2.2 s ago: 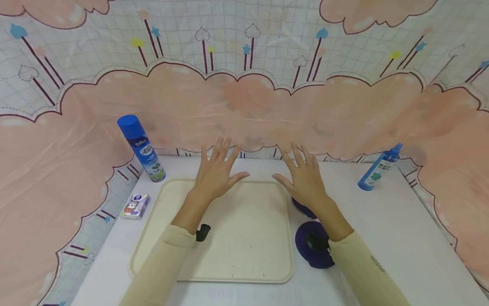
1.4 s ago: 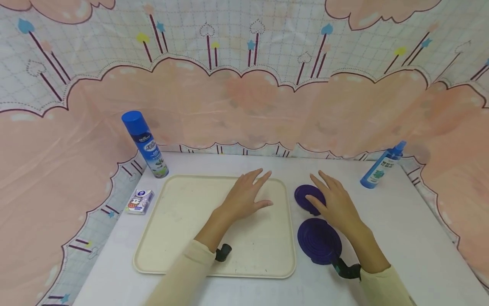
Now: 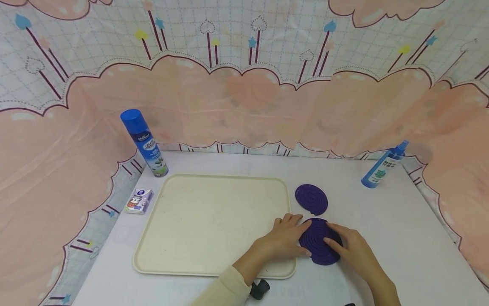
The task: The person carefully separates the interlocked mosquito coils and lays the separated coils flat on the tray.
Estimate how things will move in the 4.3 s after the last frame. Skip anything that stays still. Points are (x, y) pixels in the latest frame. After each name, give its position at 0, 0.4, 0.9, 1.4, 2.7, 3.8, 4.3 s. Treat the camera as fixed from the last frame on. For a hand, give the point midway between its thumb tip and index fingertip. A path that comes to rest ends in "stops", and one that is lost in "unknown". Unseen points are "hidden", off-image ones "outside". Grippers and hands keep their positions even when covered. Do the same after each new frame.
purple spiral mosquito coil: (320, 241) (321, 241) (320, 241) (320, 242) (322, 238) (300, 216) (277, 187)
purple spiral mosquito coil: (320, 241) (321, 241) (320, 241) (320, 242) (322, 238) (300, 216) (277, 187)
left hand: (306, 236) (304, 243) (304, 242) (303, 242) (304, 240) (280, 211) (257, 187)
right hand: (320, 231) (322, 236) (329, 232) (328, 229) (331, 224) (310, 202) (290, 185)

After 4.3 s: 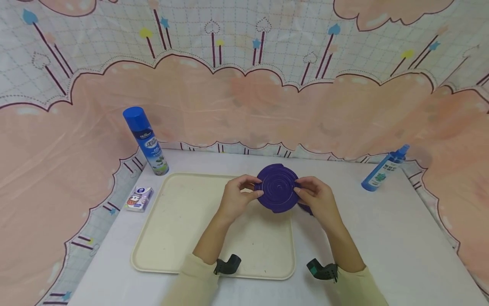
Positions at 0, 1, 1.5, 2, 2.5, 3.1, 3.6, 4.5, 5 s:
purple spiral mosquito coil: (277, 188) (263, 167) (264, 168) (263, 169) (263, 170) (263, 174) stops
purple spiral mosquito coil: (277, 188) (263, 167) (264, 168) (263, 169) (264, 170) (265, 174) stops
left hand: (257, 188) (242, 169) (242, 170) (240, 173) (240, 174) (238, 172) (237, 173) stops
right hand: (290, 186) (276, 167) (276, 168) (276, 170) (275, 172) (277, 172) stops

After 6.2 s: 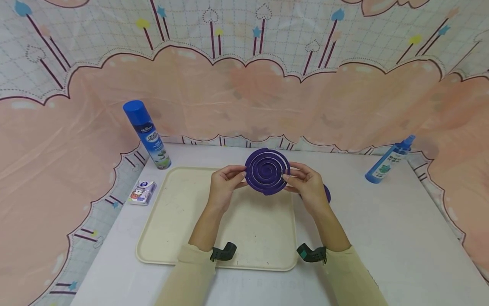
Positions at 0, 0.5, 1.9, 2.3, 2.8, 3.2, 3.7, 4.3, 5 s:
purple spiral mosquito coil: (266, 171) (263, 170) (233, 180) (216, 184) (209, 187) stops
purple spiral mosquito coil: (268, 172) (269, 172) (271, 182) (265, 186) (251, 187) (252, 188) stops
left hand: (240, 171) (240, 172) (211, 178) (195, 179) (188, 184) (188, 188) (188, 189) (187, 189) (196, 176)
right hand: (281, 170) (281, 169) (282, 178) (274, 181) (260, 182) (261, 187) (260, 188) (261, 188) (269, 182)

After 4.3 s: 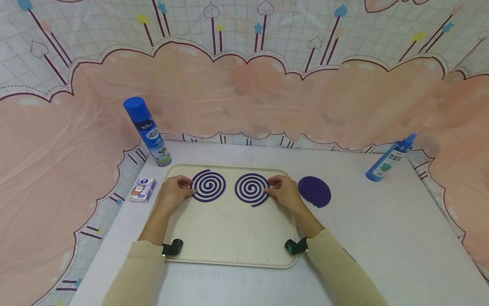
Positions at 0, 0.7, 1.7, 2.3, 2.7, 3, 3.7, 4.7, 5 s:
purple double mosquito coil: (315, 191) (315, 191) (315, 191) (316, 191) (317, 191) (318, 190) (317, 191) (308, 185) (302, 182)
left hand: (188, 186) (196, 174) (259, 177) (291, 181) (306, 185) (305, 188) (304, 190) (295, 183) (287, 180)
right hand: (261, 186) (269, 180) (315, 184) (320, 188) (320, 189) (320, 189) (321, 190) (314, 183) (309, 181)

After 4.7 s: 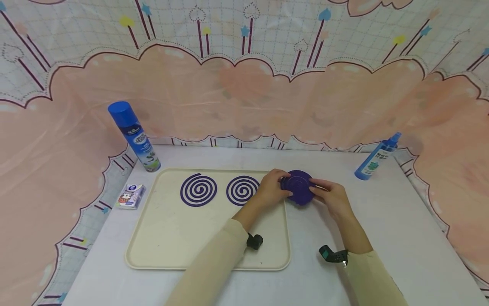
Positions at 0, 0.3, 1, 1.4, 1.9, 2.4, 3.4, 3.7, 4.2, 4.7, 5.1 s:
purple double mosquito coil: (297, 187) (292, 185) (277, 179) (264, 174) (247, 166) (242, 167) (247, 173) (248, 174) (249, 175) stops
left hand: (286, 184) (279, 182) (263, 176) (250, 171) (232, 165) (225, 167) (228, 172) stops
right hand: (305, 184) (299, 182) (285, 175) (273, 170) (257, 164) (254, 167) (260, 169) (260, 168) (260, 171) stops

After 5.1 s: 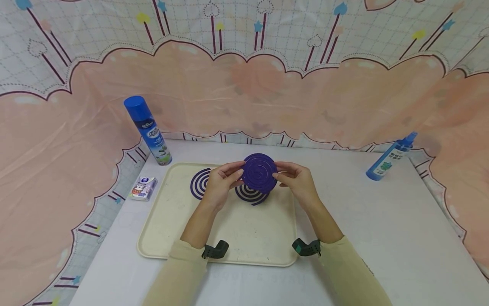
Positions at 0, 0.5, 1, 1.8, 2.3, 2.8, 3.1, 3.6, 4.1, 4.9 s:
purple double mosquito coil: (260, 173) (260, 174) (260, 175) (260, 176) (262, 176) (262, 177) (262, 178) (263, 177) (263, 177) (266, 180)

